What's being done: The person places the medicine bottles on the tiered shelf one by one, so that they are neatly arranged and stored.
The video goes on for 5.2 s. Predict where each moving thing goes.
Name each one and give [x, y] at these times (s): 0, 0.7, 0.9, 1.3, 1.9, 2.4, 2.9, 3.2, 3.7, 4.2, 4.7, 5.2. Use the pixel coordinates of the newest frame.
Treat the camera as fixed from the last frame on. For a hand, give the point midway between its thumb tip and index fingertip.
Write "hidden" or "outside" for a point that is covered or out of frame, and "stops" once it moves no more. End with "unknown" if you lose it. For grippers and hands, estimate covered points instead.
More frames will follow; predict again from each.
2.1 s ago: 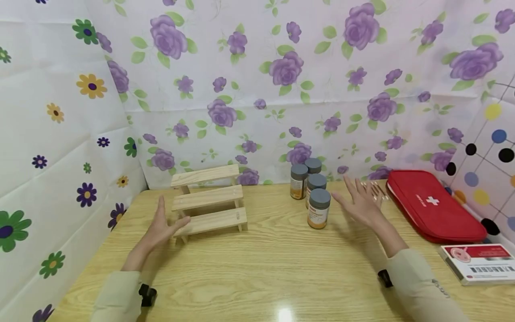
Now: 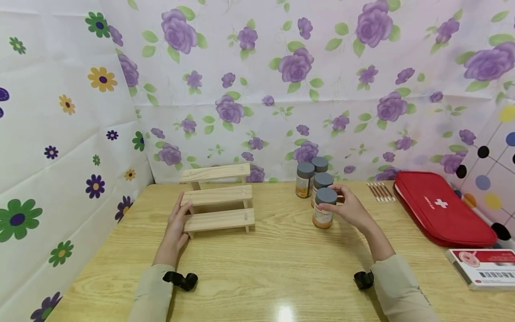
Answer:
gray-capped medicine bottle: [324, 208] [321, 208] [318, 205] [308, 199] [277, 169] [240, 150] [211, 153] [203, 155] [198, 159] stops
right hand: [319, 195] [316, 194] [314, 191] [304, 184] [272, 156] [233, 135] [204, 137] [196, 140] [192, 144] [200, 146] [217, 154] [248, 169]

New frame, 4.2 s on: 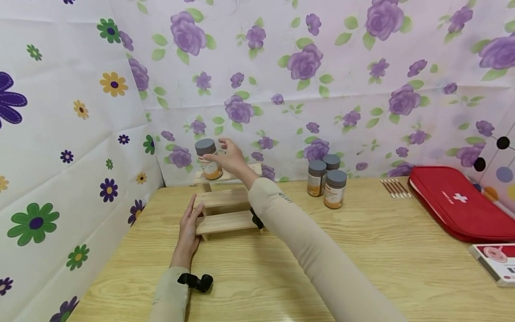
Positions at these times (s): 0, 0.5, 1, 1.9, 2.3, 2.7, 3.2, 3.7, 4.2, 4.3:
right hand: [210, 146] [228, 154] [259, 168] [293, 163] [322, 154] [334, 156] [330, 167] [327, 172] stops

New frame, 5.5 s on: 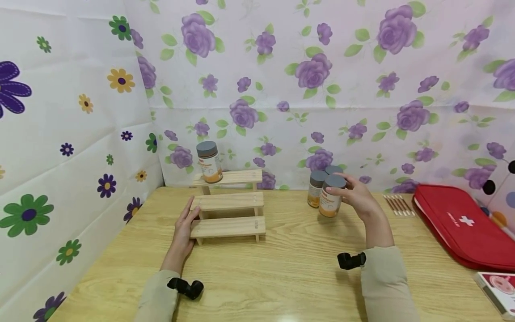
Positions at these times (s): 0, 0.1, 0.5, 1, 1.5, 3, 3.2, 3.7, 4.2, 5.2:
gray-capped medicine bottle: [332, 196] [328, 195] [308, 192] [287, 176] [252, 151] [242, 160] stops
right hand: [325, 179] [321, 178] [302, 176] [281, 159] [246, 135] [236, 144] [240, 144] [252, 147] [268, 156] [309, 167]

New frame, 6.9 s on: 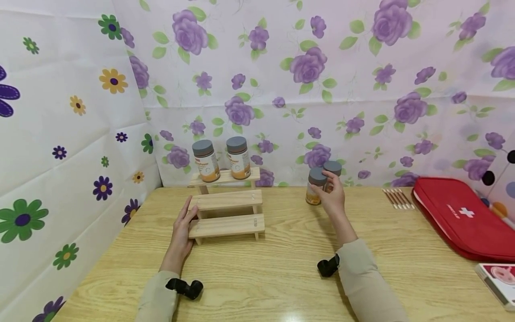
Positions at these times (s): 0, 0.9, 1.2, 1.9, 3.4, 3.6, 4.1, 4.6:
gray-capped medicine bottle: [315, 187] [316, 188] [315, 187] [310, 183] [222, 182] [210, 180] [205, 188] [205, 188]
right hand: [313, 178] [314, 179] [314, 178] [310, 172] [219, 169] [208, 166] [200, 174] [199, 174]

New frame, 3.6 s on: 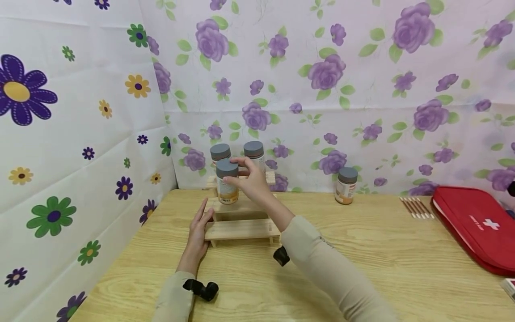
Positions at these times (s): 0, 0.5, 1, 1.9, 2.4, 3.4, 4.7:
gray-capped medicine bottle: [228, 182] [222, 190] stops
right hand: [225, 169] [217, 176] [216, 177] [232, 175] [255, 183] [314, 164] [342, 172]

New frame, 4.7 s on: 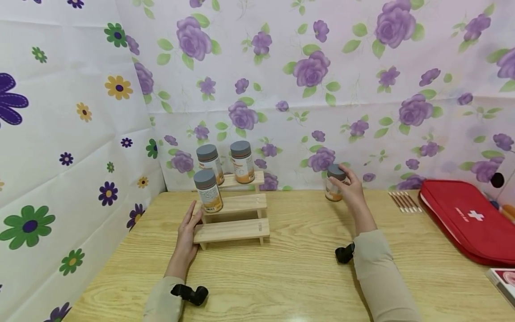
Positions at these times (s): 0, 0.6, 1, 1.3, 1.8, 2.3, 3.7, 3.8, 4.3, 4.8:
gray-capped medicine bottle: [335, 183] [335, 183] [337, 183] [339, 183] [334, 183] [322, 180] [279, 176] [273, 175] [248, 181] [244, 188]
right hand: [331, 170] [333, 172] [335, 173] [337, 172] [333, 171] [321, 169] [282, 164] [275, 165] [250, 171] [242, 176]

